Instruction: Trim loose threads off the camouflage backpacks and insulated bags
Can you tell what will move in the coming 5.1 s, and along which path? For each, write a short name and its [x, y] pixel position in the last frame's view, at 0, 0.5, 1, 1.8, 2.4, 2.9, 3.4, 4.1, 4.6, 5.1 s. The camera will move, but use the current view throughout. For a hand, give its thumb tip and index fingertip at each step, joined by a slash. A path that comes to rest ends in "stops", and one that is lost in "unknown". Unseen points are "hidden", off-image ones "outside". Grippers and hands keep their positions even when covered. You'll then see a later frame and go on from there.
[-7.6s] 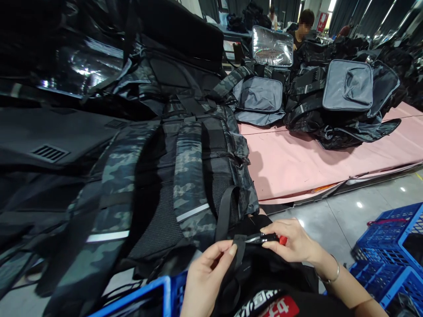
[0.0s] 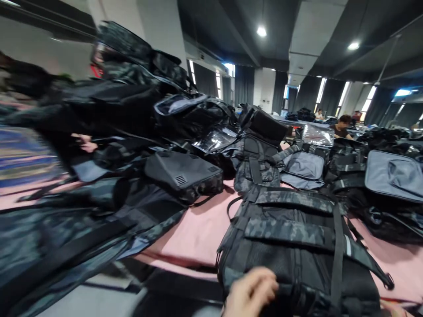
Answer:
camouflage backpack: [294, 251] [292, 254] [272, 275] [276, 274] [276, 274] [269, 274] [257, 265] [264, 264] [256, 264] [254, 279]
red-handled thread snips: hidden hidden [381, 290] [232, 244] [223, 239] [242, 221] [313, 254] [298, 309] [313, 290] outside
left hand: [254, 263]/[260, 263] [225, 238]/[222, 231] [262, 294]/[266, 268] [213, 259]/[205, 264] [215, 264]/[217, 261] [211, 272]/[208, 273] unknown

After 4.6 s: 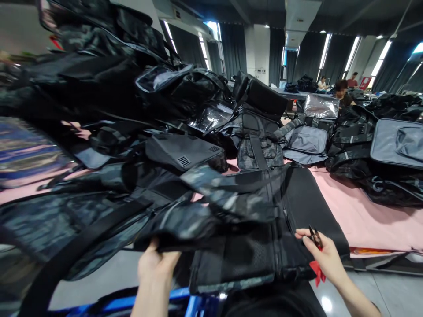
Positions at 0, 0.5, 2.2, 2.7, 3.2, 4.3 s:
camouflage backpack: [264, 229] [263, 240] [264, 238] [264, 240] [266, 242] [262, 241]
red-handled thread snips: [317, 247] [331, 265] [237, 202] [237, 198] [239, 196] [227, 214]
left hand: [163, 229]/[168, 216] [170, 264]/[178, 266] [215, 198]/[215, 203] [200, 196]/[203, 193] [219, 197]/[220, 200] [156, 300]/[156, 300]
right hand: [304, 239]/[297, 234] [320, 256]/[315, 251] [225, 200]/[231, 199] [233, 197]/[234, 197] [235, 197]/[236, 194] [229, 214]/[229, 213]

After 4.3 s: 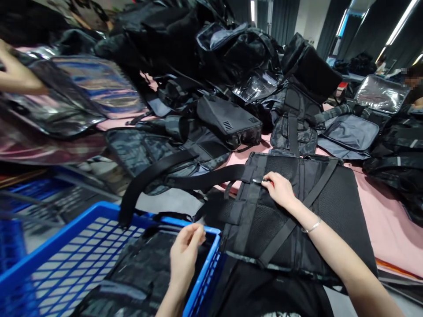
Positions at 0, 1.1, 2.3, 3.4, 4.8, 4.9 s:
camouflage backpack: [291, 216] [294, 209] [286, 177] [287, 177] [288, 178] [290, 174]
red-handled thread snips: [263, 182] [311, 195] [310, 184] [249, 208] [295, 178] [294, 178]
left hand: [203, 229]/[202, 228] [232, 242]/[233, 244] [224, 208]/[228, 198] [215, 207]/[217, 209] [250, 196]/[254, 198] [261, 188]/[263, 183]
right hand: [265, 182]/[264, 181] [307, 200]/[301, 192] [313, 187]/[311, 179] [245, 214]/[245, 203] [293, 181]/[293, 173] [293, 182]/[292, 173]

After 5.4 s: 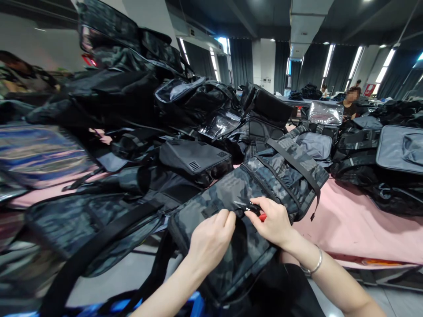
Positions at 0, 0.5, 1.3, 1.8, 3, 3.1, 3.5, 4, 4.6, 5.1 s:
red-handled thread snips: [250, 209] [246, 221] [265, 202] [271, 200] [265, 223] [267, 222] [273, 219] [273, 220] [267, 224] [283, 214]
left hand: [228, 219]/[231, 226] [224, 226]/[228, 224] [232, 217]/[232, 214] [255, 221]/[255, 227] [250, 225]/[254, 225] [248, 230]/[252, 233] [247, 229]/[250, 224] [242, 229]/[245, 229] [227, 238]/[232, 235] [231, 300]/[221, 267]
right hand: [248, 213]/[249, 204] [244, 228]/[246, 218] [262, 207]/[262, 197] [265, 205]/[266, 196] [271, 230]/[269, 220] [273, 229]/[271, 220] [273, 225]/[272, 217] [273, 225]/[271, 217] [267, 227]/[266, 222] [280, 220]/[281, 214]

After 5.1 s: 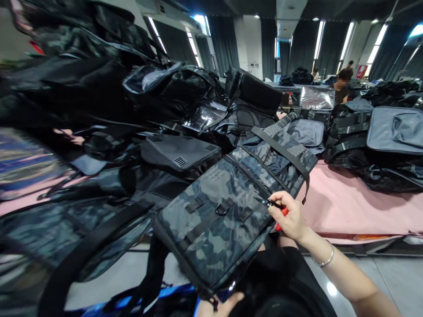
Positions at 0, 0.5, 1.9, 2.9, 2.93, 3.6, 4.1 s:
camouflage backpack: [235, 198] hidden [270, 230] [281, 245] [282, 245] [280, 240] [281, 237]
red-handled thread snips: [272, 204] [297, 204] [251, 202] [247, 219] [247, 218] [247, 210] [241, 210]
right hand: [269, 210]/[270, 204] [293, 201]/[292, 197] [246, 201]/[242, 198] [247, 224]/[244, 215] [246, 224]/[244, 214] [238, 210]/[238, 212] [244, 212]/[243, 209]

